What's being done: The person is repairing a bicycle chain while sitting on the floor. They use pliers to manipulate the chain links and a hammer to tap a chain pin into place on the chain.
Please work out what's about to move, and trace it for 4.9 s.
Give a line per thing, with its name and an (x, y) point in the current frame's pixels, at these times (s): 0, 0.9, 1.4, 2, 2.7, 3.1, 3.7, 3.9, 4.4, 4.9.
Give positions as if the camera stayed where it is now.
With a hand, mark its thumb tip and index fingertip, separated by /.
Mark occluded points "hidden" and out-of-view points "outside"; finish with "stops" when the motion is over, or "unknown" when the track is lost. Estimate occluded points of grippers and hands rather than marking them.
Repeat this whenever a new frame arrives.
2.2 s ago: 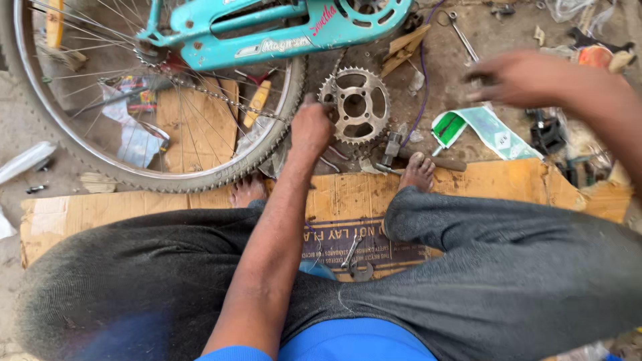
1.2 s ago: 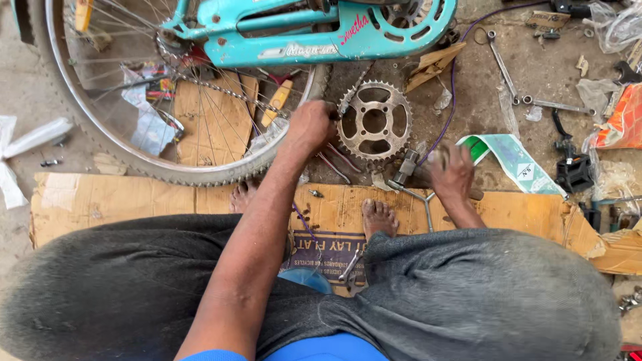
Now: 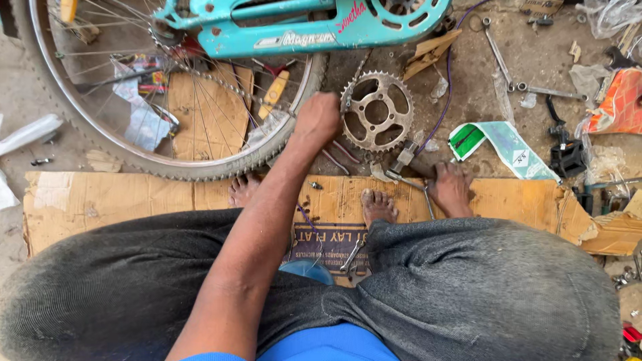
wooden-handled hammer: (419, 166) (375, 85) (384, 96) (385, 97) (376, 99) (377, 93) (390, 96) (393, 97) (370, 94) (373, 95)
right hand: (428, 182)/(438, 165) (383, 119)/(389, 81) (379, 122)/(386, 86) (385, 123)/(394, 87) (379, 125)/(384, 89) (380, 123)/(386, 91) (388, 121)/(402, 89) (388, 123)/(403, 99) (375, 121)/(383, 86) (383, 116)/(389, 80)

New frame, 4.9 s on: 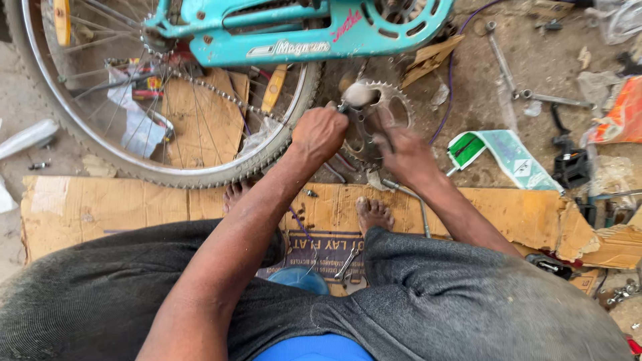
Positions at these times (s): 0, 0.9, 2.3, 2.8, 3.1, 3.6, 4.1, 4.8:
wooden-handled hammer: (368, 112) (366, 103) (417, 196) stops
metal pliers: (342, 108) (344, 114) (356, 105) (357, 108) (353, 110) stops
bicycle chain: (257, 110) (253, 111) (282, 105) (274, 100) (274, 106) stops
tan scrap of wood: (432, 59) (432, 59) (432, 59) (458, 66) (459, 79) (451, 88) stops
left hand: (335, 122)/(329, 132) (337, 131)/(332, 139) (348, 126)/(349, 119) (357, 125)/(355, 116) (339, 130)/(351, 123) (343, 130)/(348, 127) stops
right hand: (378, 135)/(385, 97) (372, 133)/(379, 99) (394, 70)/(394, 66) (430, 55)/(436, 47) (395, 111)/(397, 108) (367, 108)/(366, 100) (370, 113)/(362, 97) (365, 112)/(357, 100)

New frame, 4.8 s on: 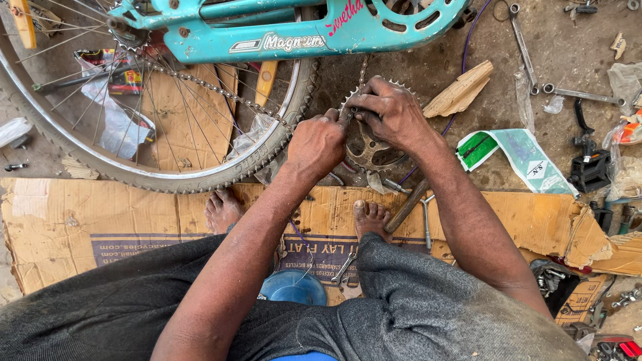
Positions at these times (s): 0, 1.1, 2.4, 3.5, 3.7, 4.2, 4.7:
wooden-handled hammer: (415, 197) (442, 178) (397, 126) (378, 125) (383, 110) (384, 107) (390, 121)
metal pliers: (345, 116) (347, 110) (351, 109) (349, 111) (350, 105) stops
right hand: (358, 117)/(349, 104) (437, 177)/(450, 173) (394, 145)/(410, 111) (381, 146)/(392, 111) (386, 143)/(397, 103) (386, 130)/(395, 90) (389, 147)/(400, 117)

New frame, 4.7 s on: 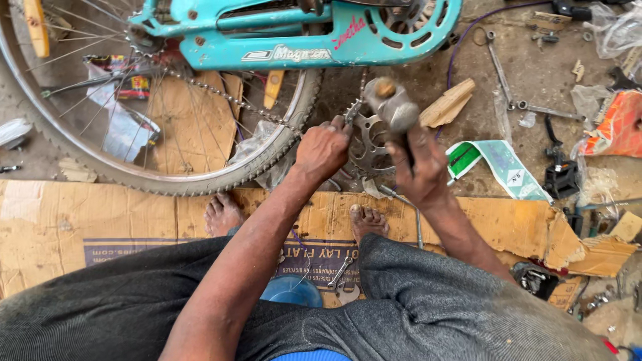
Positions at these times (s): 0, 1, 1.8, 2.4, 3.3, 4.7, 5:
wooden-handled hammer: (396, 122) (369, 126) (403, 130) (382, 122) (481, 150) stops
metal pliers: (350, 115) (342, 120) (343, 116) (342, 117) (327, 168) stops
bicycle chain: (265, 113) (259, 110) (263, 110) (261, 124) (271, 112) (267, 76) (262, 76)
left hand: (338, 139)/(344, 128) (340, 145)/(340, 145) (339, 133)/(343, 128) (342, 138)/(343, 131) (346, 138)/(356, 129) (348, 113)/(328, 106) (346, 115)/(328, 111)
right hand: (393, 148)/(404, 120) (375, 145)/(384, 115) (383, 151)/(405, 129) (358, 134)/(376, 128) (390, 127)/(373, 110) (370, 118)/(370, 111) (445, 124)/(458, 113)

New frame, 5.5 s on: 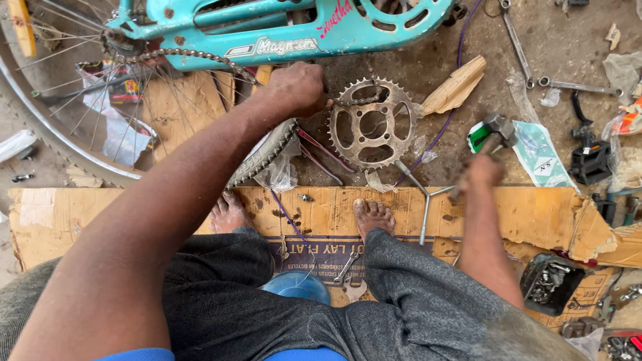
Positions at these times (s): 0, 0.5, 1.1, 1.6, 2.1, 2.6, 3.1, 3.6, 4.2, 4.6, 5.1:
wooden-handled hammer: (488, 145) (394, 124) (359, 119) (377, 125) (351, 157) (402, 134) (373, 143) (460, 161) (481, 150) stops
bicycle chain: (239, 69) (238, 71) (237, 66) (236, 74) (242, 90) (236, 90) (227, 89) (235, 115) (257, 109) (259, 84) (258, 78)
left hand: (332, 104)/(314, 100) (329, 106)/(313, 98) (324, 95)/(316, 84) (327, 102)/(315, 98) (324, 99)/(317, 101) (323, 111)/(312, 109) (317, 109)/(315, 112) (327, 127)/(316, 134) (343, 133)/(342, 129) (325, 114)/(338, 106) (341, 104)/(335, 105)
right hand: (473, 155)/(484, 153) (388, 161)/(410, 116) (367, 150)/(361, 118) (384, 154)/(399, 112) (360, 167)/(366, 126) (404, 155)/(423, 115) (380, 154)/(395, 118) (461, 151)/(473, 145) (345, 125)/(341, 131) (371, 104)/(369, 100) (373, 114)/(368, 106)

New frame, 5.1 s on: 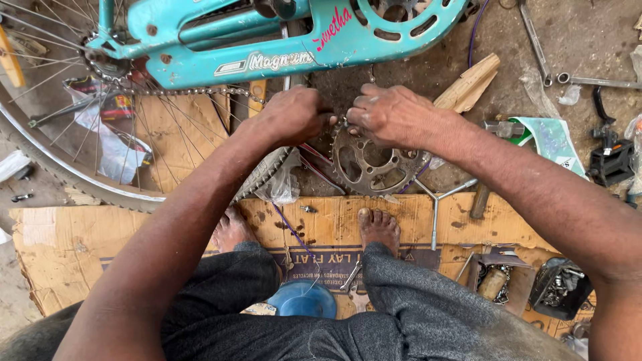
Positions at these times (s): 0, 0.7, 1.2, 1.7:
left hand: (334, 120)/(330, 119) (334, 115)/(327, 118) (331, 127)/(332, 114) (327, 141)/(327, 132)
right hand: (370, 127)/(365, 118) (370, 124)/(371, 115) (362, 140)/(359, 125) (452, 176)/(461, 164)

